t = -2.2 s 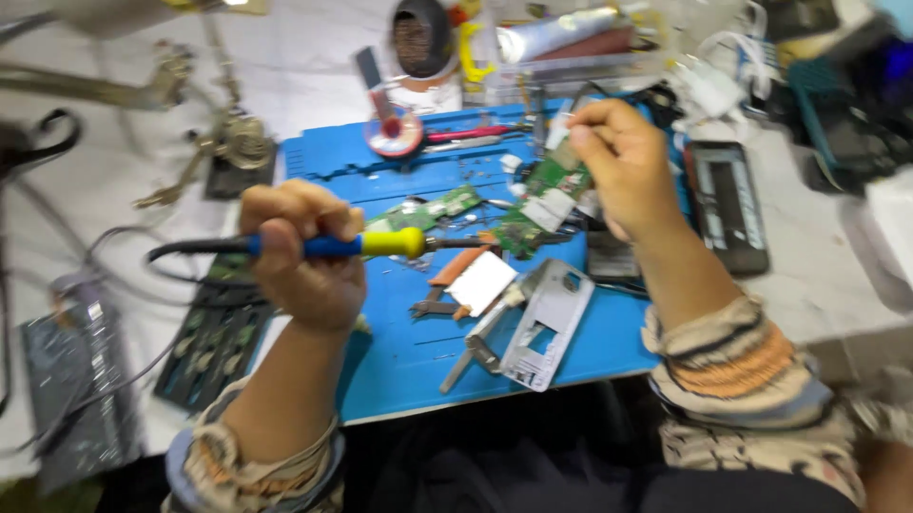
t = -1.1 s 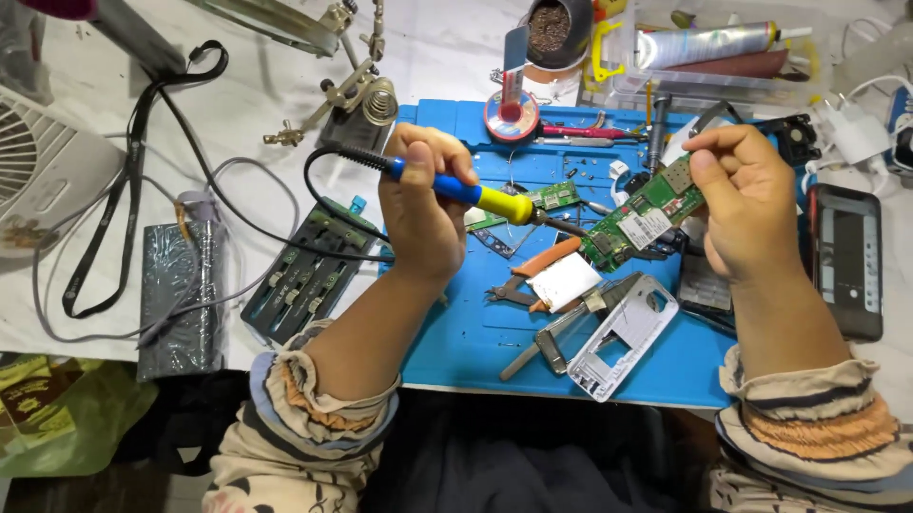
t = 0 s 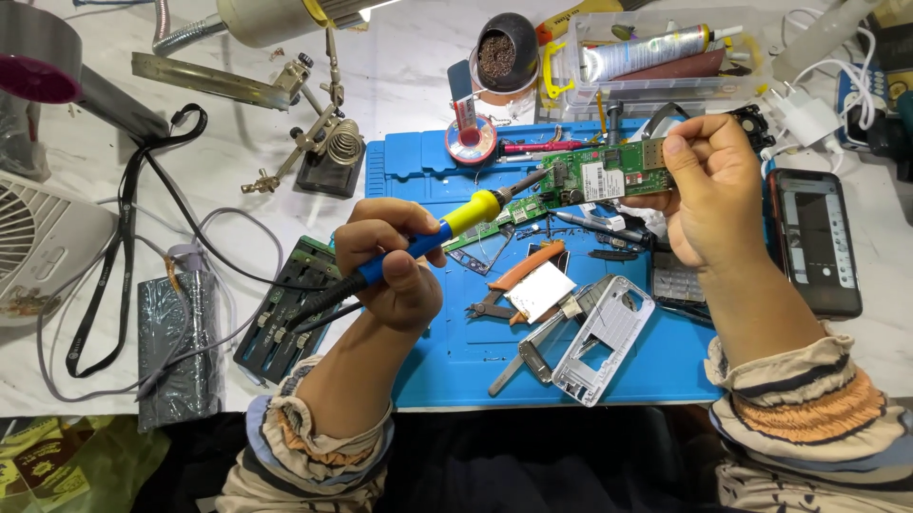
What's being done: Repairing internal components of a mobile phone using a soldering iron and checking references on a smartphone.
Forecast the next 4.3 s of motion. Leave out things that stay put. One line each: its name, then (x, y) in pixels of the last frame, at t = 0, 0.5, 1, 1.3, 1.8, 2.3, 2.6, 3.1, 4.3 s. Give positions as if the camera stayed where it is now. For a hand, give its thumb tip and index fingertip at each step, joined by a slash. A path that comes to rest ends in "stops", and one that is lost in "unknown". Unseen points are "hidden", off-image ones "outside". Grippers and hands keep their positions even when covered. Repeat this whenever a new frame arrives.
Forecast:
green circuit board with white label: (609, 172) (609, 172) (609, 169) (613, 164) (611, 168) (615, 166) (614, 165) (617, 161) (628, 165)
left hand: (393, 256)/(401, 247) (398, 256)/(403, 242) (403, 258)/(404, 245) (407, 265)/(412, 250) (406, 261)/(411, 249) (406, 263)/(412, 251) (407, 266)/(417, 254) (405, 265)/(418, 251) (365, 222)/(388, 217)
right hand: (668, 141)/(675, 137) (670, 141)/(676, 138) (674, 140)/(680, 136) (679, 136)/(687, 135) (677, 138)/(682, 136) (678, 136)/(684, 137) (679, 134)/(686, 134) (685, 132)/(692, 131) (705, 129)/(711, 127)

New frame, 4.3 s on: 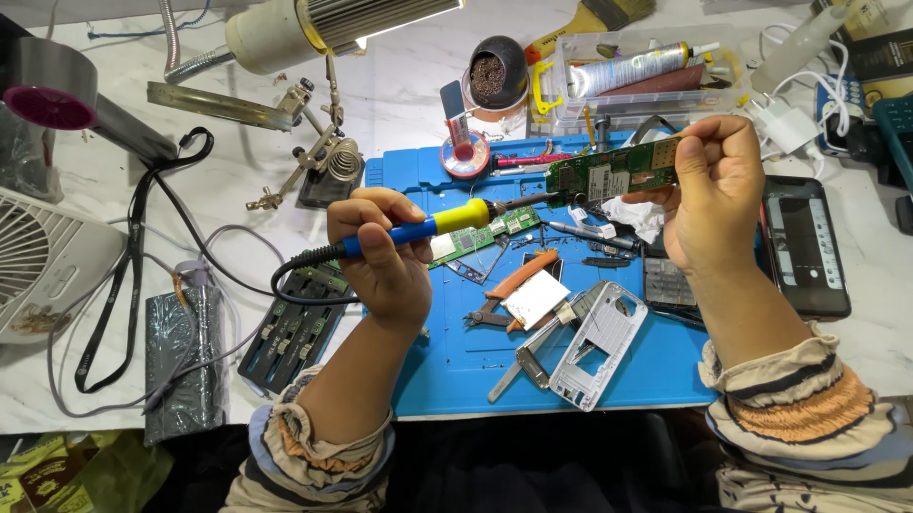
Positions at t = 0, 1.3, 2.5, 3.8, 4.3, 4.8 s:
blue and yellow soldering iron: (429, 225) (423, 233) (407, 220) (397, 222) (402, 220) (395, 216)
green circuit board with white label: (615, 174) (638, 167) (535, 260) stops
smartphone in red and black case: (803, 247) (803, 247) (803, 247) (724, 321) (734, 325) (734, 325)
left hand: (364, 230)/(386, 226) (354, 234)/(377, 234) (316, 209)/(353, 210) (311, 205)/(350, 207) (324, 205)/(356, 210) (335, 224)/(354, 216)
right hand: (685, 139)/(690, 137) (719, 125)/(723, 125) (696, 175)/(682, 168) (687, 368)/(773, 302) (777, 355)/(817, 309) (801, 335)/(799, 311)

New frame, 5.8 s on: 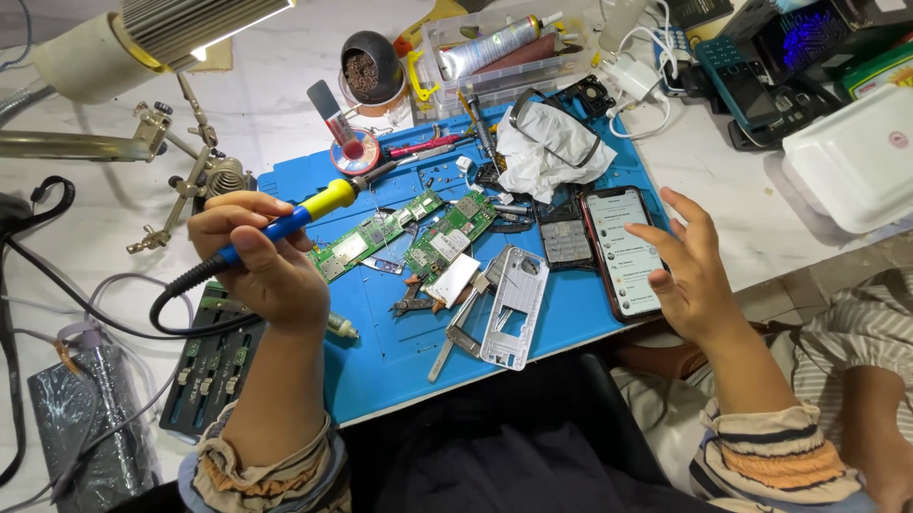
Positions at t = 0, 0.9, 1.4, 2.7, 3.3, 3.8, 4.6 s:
right hand: (649, 276)/(629, 227) (657, 255)/(640, 224) (678, 280)/(639, 261) (678, 239)/(653, 206) (675, 236)/(660, 216) (658, 254)/(645, 231) (663, 276)/(636, 268)

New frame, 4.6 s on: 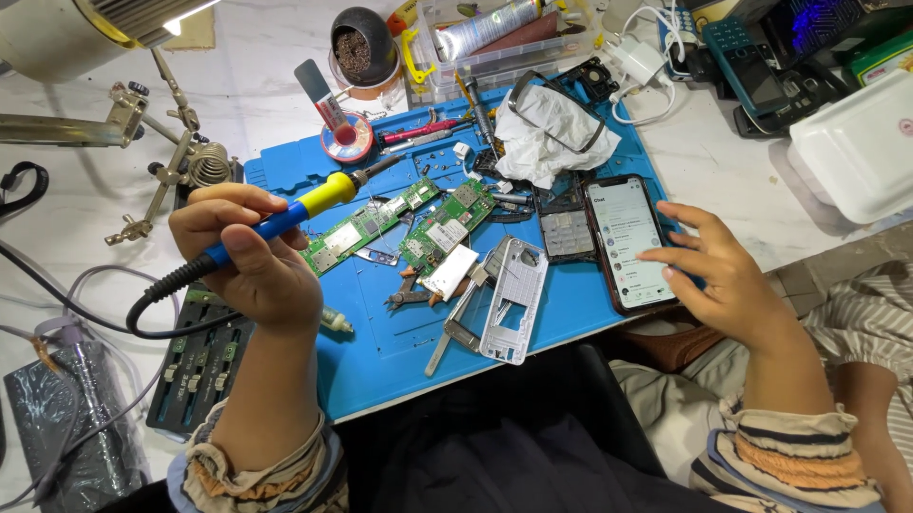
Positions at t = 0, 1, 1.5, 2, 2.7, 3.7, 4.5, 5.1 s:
right hand: (668, 268)/(640, 259) (682, 290)/(648, 292) (667, 282)/(676, 220) (650, 293)/(677, 211) (659, 273)/(680, 209) (669, 258)/(688, 211) (646, 267)/(684, 212) (638, 278)/(681, 217)

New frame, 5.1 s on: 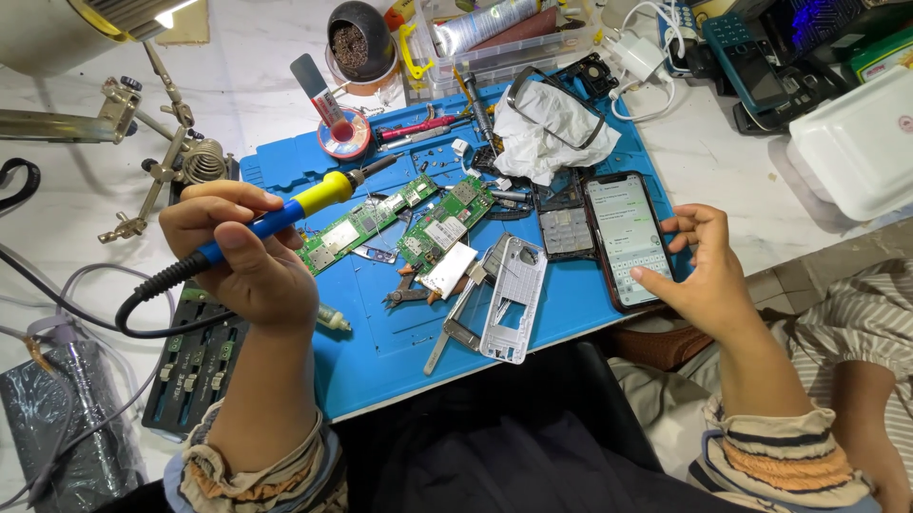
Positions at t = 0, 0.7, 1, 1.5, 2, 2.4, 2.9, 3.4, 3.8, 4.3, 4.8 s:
right hand: (636, 276)/(679, 215) (671, 257)/(685, 219) (653, 259)/(683, 218) (661, 263)/(688, 220) (666, 242)/(691, 215) (676, 236)/(694, 213) (655, 217)/(685, 200) (651, 270)/(678, 210) (645, 267)/(677, 208) (661, 265)/(679, 211) (663, 273)/(677, 214)

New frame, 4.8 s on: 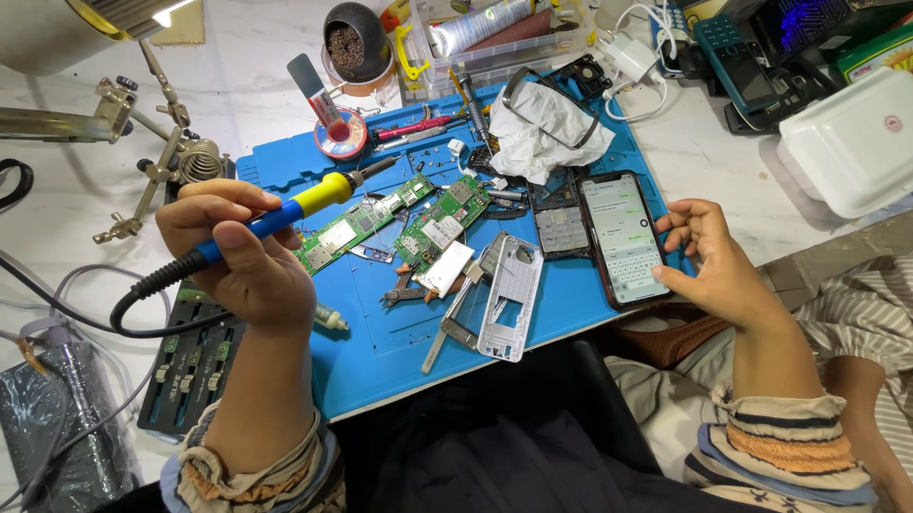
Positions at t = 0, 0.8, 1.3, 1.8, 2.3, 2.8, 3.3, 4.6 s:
blue and yellow soldering iron: (291, 209) (296, 209) (297, 209) (295, 209) (295, 209) (294, 213) (295, 216) (293, 256)
smartphone in red and black case: (623, 238) (623, 238) (623, 238) (623, 238) (623, 238) (623, 238) (617, 237) (658, 230)
white phone housing frame: (509, 298) (509, 298) (509, 298) (509, 298) (509, 298) (509, 298) (509, 298) (446, 295)
left hand: (221, 229)/(233, 214) (222, 228)/(239, 215) (225, 229)/(240, 214) (227, 226)/(238, 211) (224, 228)/(236, 213) (221, 230)/(235, 218) (214, 235)/(243, 213) (303, 271)/(285, 264)
right hand: (657, 270)/(670, 212) (644, 276)/(672, 212) (657, 263)/(677, 210) (644, 259)/(677, 209) (658, 242)/(687, 202) (656, 298)/(681, 201) (596, 306)/(637, 210) (476, 302)/(461, 283)

